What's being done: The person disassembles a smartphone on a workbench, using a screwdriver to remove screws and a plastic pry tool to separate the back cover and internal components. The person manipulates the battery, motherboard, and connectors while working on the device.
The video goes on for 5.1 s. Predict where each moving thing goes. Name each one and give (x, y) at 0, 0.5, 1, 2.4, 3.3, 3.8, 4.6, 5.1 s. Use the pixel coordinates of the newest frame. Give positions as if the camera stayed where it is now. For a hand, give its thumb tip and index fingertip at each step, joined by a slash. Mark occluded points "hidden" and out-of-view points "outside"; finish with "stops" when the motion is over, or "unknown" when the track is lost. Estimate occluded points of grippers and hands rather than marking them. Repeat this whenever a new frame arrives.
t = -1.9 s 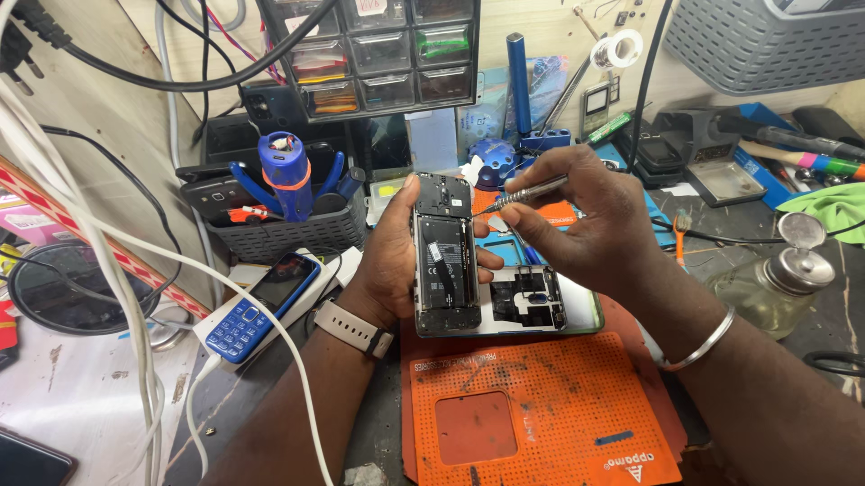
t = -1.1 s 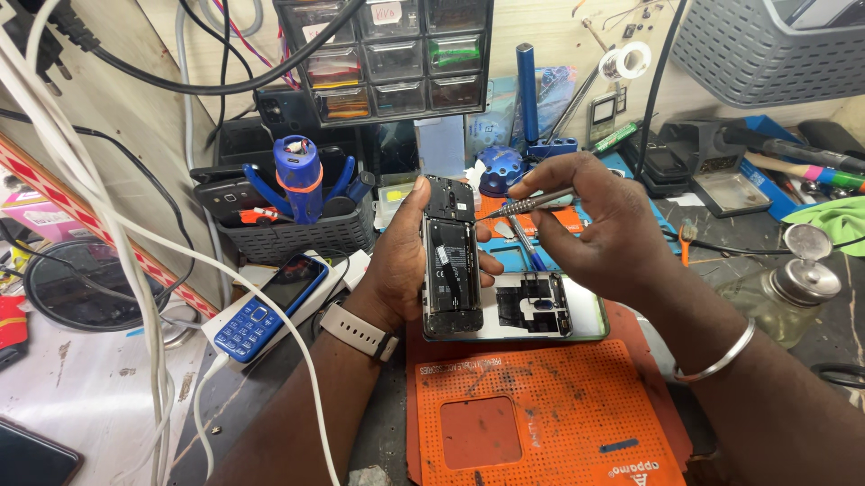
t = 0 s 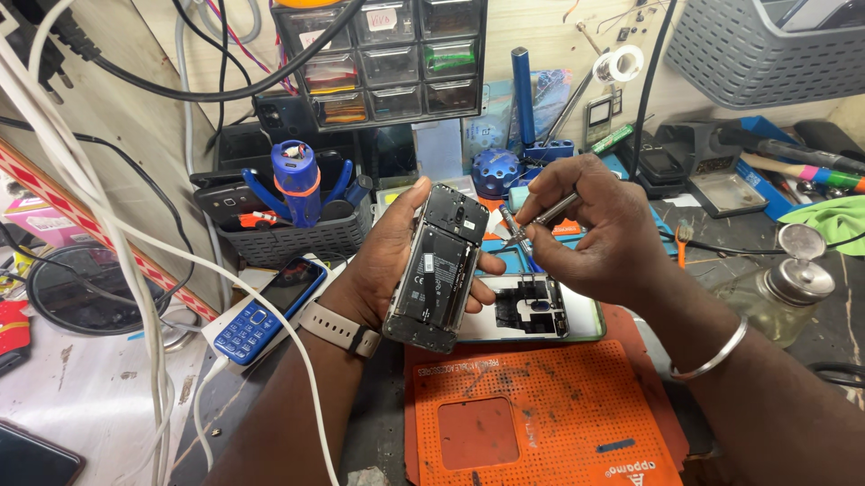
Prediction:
opened smartphone: (437, 269) (439, 269) (432, 270) (441, 296) (426, 318) (423, 318) (409, 311) (419, 320)
silver precision screwdriver: (546, 217) (541, 215) (542, 222) (534, 211) (511, 222) (507, 222) (526, 228) (512, 225)
black motherboard cover plate: (456, 213) (457, 216) (452, 217) (467, 245) (442, 257) (441, 256) (430, 250) (441, 258)
left hand: (419, 177)/(492, 213) (420, 177)/(490, 217) (417, 175)/(485, 223) (441, 199)/(493, 264) (415, 216)/(469, 251) (408, 216)/(462, 236) (397, 209)/(467, 227) (409, 215)/(476, 258)
right hand: (532, 227)/(541, 194) (523, 225)/(538, 191) (528, 230)/(537, 201) (515, 217)/(538, 194) (489, 240)/(506, 192) (493, 254)/(511, 198) (513, 237)/(516, 211) (503, 238)/(515, 203)

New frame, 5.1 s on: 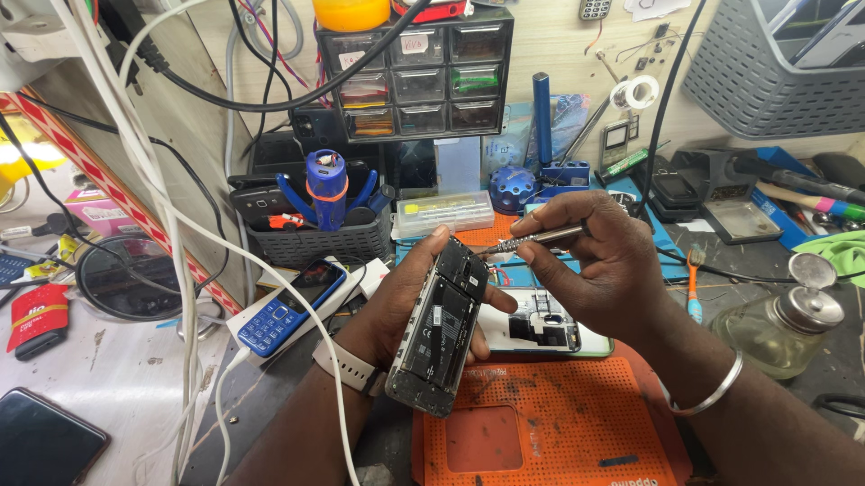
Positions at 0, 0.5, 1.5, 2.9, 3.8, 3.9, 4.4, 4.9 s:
opened smartphone: (438, 325) (437, 324) (424, 326) (408, 306) (440, 338) (433, 337) (445, 307) (437, 307)
silver precision screwdriver: (535, 239) (548, 237) (570, 213) (560, 227) (484, 306) (487, 299) (582, 213) (555, 212)
black motherboard cover plate: (462, 267) (460, 265) (458, 267) (432, 249) (468, 263) (463, 263) (459, 252) (458, 249)
small white sticker strip: (500, 239) (500, 239) (500, 239) (519, 266) (451, 349) (446, 343) (456, 314) (449, 315)
left hand: (434, 224)/(495, 268) (436, 223)/(499, 249) (432, 223)/(500, 273) (409, 208)/(465, 260) (458, 235)/(502, 286) (464, 224)/(505, 279) (427, 217)/(482, 256) (423, 211)/(488, 258)
right hand: (526, 251)/(539, 219) (541, 245)/(558, 209) (548, 228)/(544, 194) (546, 255)/(532, 208) (455, 360)/(454, 292) (455, 356)/(469, 285) (549, 207)/(553, 223) (567, 206)/(564, 194)

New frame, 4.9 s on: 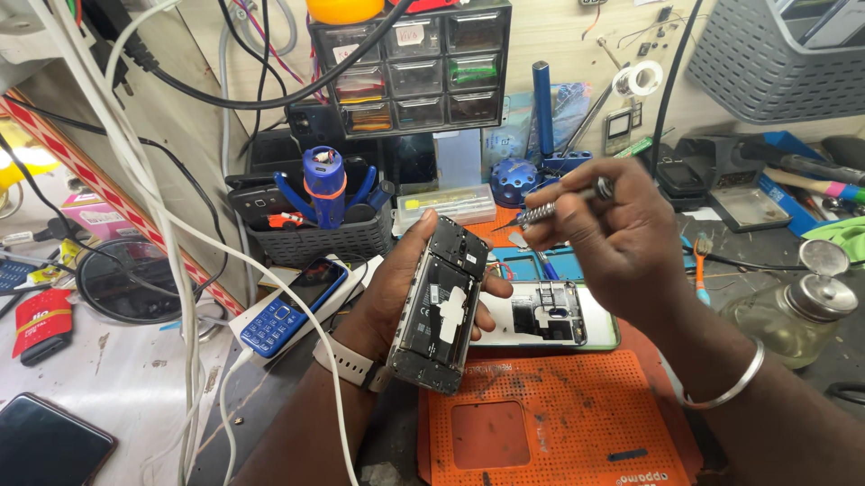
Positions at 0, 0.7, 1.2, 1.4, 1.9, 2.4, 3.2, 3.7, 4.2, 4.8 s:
opened smartphone: (439, 305) (442, 302) (440, 297) (439, 299) (440, 301) (443, 303) (441, 303) (432, 312) (433, 312) (443, 324)
silver precision screwdriver: (557, 207) (583, 206) (552, 214) (550, 214) (544, 223) (544, 221) (547, 224) (549, 236) (563, 223) (552, 229)
black motherboard cover plate: (459, 246) (462, 243) (454, 239) (455, 241) (455, 242) (459, 245) (458, 246) (461, 255) (459, 255) (476, 269)
small white sticker strip: (451, 313) (453, 312) (452, 306) (451, 307) (452, 310) (455, 313) (453, 313) (444, 322) (445, 322) (455, 333)
left hand: (424, 208)/(490, 255) (424, 205)/(493, 240) (416, 206)/(486, 228) (416, 207)/(490, 223) (418, 207)/(488, 231) (424, 211)/(483, 247) (424, 211)/(487, 242) (430, 216)/(501, 261) (428, 213)/(492, 259) (450, 231)/(506, 289)
right hand: (569, 199)/(566, 187) (542, 212)/(576, 182) (541, 222)/(565, 193) (538, 224)/(562, 194) (540, 232)/(551, 207) (529, 234)/(547, 206) (530, 238)/(547, 206) (538, 246)/(546, 216) (546, 236)/(559, 203) (538, 245)/(558, 213)

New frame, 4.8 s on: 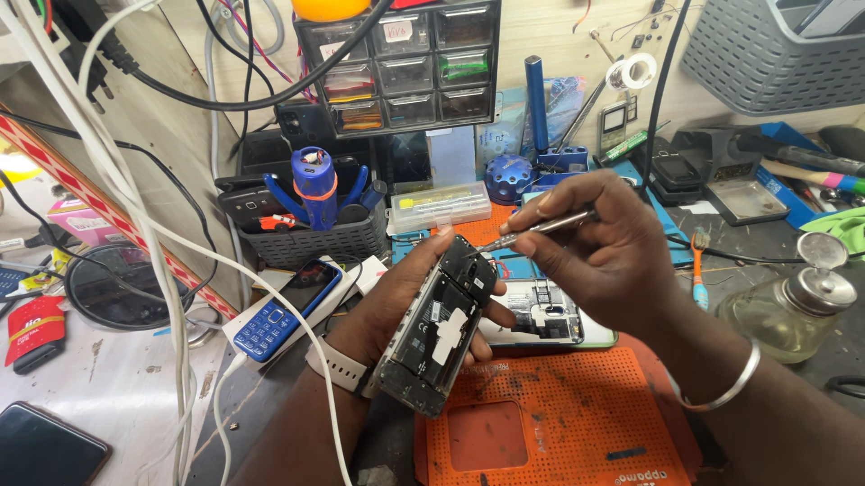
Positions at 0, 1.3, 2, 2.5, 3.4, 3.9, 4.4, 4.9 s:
opened smartphone: (437, 325) (452, 316) (446, 308) (449, 307) (441, 306) (426, 325) (434, 328) (434, 329)
silver precision screwdriver: (543, 228) (527, 245) (521, 248) (534, 237) (537, 239) (533, 258) (538, 224) (533, 231)
black motherboard cover plate: (469, 269) (463, 256) (454, 249) (455, 248) (452, 249) (462, 267) stops
small white sticker strip: (449, 335) (462, 325) (457, 318) (459, 317) (453, 317) (439, 334) (446, 338) (447, 339)
left hand: (442, 231)/(500, 289) (434, 223)/(485, 244) (420, 216)/(474, 232) (423, 217)/(471, 239) (423, 217)/(467, 246) (434, 225)/(495, 289) (442, 229)/(503, 271) (440, 227)/(504, 270)
right hand: (530, 245)/(549, 212) (515, 269)/(521, 227) (512, 262)/(523, 232) (525, 256)/(541, 222) (525, 257)/(538, 223) (524, 273)/(531, 249) (532, 240)/(548, 212) (528, 245)/(539, 221)

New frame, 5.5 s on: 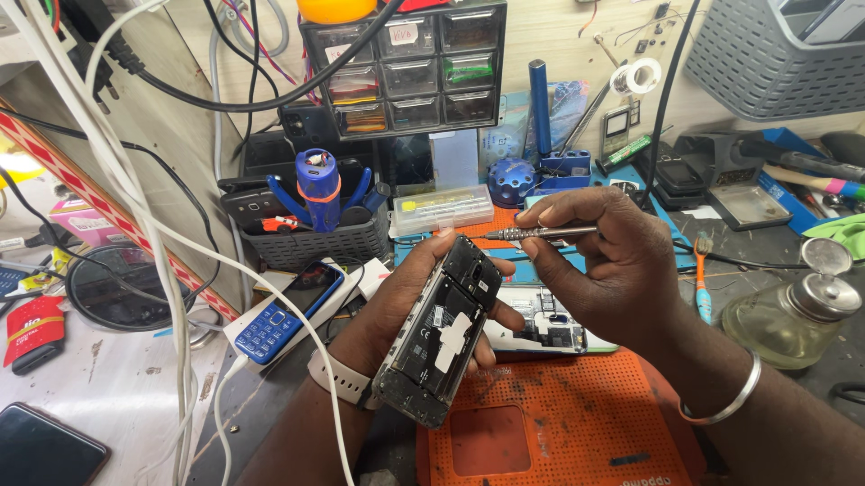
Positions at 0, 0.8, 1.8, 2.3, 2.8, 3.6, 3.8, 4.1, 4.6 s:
opened smartphone: (438, 332) (442, 330) (439, 327) (429, 319) (436, 324) (424, 329) (429, 316) (444, 309) (447, 311)
silver precision screwdriver: (538, 232) (526, 235) (528, 231) (550, 225) (541, 228) (560, 246) (576, 202) (525, 250) (493, 293)
black motherboard cover plate: (472, 271) (471, 271) (465, 266) (454, 258) (464, 265) (463, 269) (459, 255) (466, 247) (465, 250)
small white sticker strip: (451, 340) (456, 341) (453, 336) (442, 328) (450, 335) (436, 338) (438, 330) (457, 321) (462, 321)
left hand: (443, 230)/(511, 272) (445, 232)/(502, 266) (435, 227)/(498, 257) (424, 221)/(489, 247) (435, 227)/(497, 259) (434, 225)/(506, 283) (418, 215)/(499, 259) (424, 217)/(492, 250) (426, 222)/(484, 246)
right hand: (534, 249)/(550, 220) (527, 240)/(538, 213) (525, 245)/(531, 219) (540, 239)/(550, 216) (537, 242)/(547, 214) (549, 254)/(552, 199) (556, 222)/(553, 160) (497, 270)/(506, 203) (489, 301)/(482, 236)

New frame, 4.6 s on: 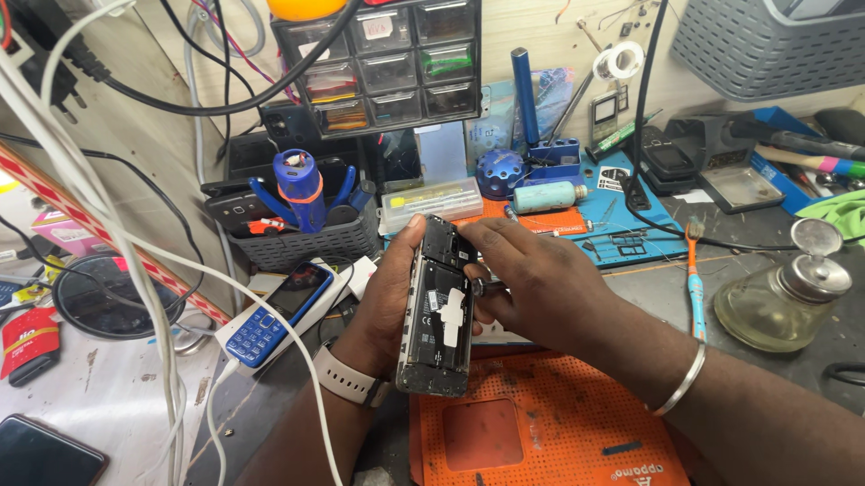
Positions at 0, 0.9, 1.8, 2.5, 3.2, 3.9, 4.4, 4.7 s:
opened smartphone: (437, 306) (416, 291) (474, 222) (487, 247) (483, 254) (488, 274) (484, 264) (485, 262)
silver precision screwdriver: (481, 286) (520, 274) (549, 205) (549, 216) (539, 236) hidden hidden hidden
black motherboard cover plate: (450, 244) (504, 327) (504, 327) (504, 327) (504, 327) hidden hidden hidden
small white sticker strip: (451, 316) (428, 300) (486, 223) (500, 252) (496, 258) (500, 270) stops
left hand: (411, 218)/(472, 240) (365, 206)/(443, 216) (489, 237)/(490, 231) (503, 263)/(506, 253) (493, 259)/(504, 221) (501, 279)/(506, 212) (492, 262)/(503, 221) (476, 252)/(494, 217)
right hand: (478, 294)/(467, 230) (513, 292)/(498, 279) (503, 226)/(502, 224) (515, 203)/(504, 241) (543, 221)/(546, 196) (507, 248)/(499, 192) (509, 235)/(518, 173) (514, 231)/(496, 209)

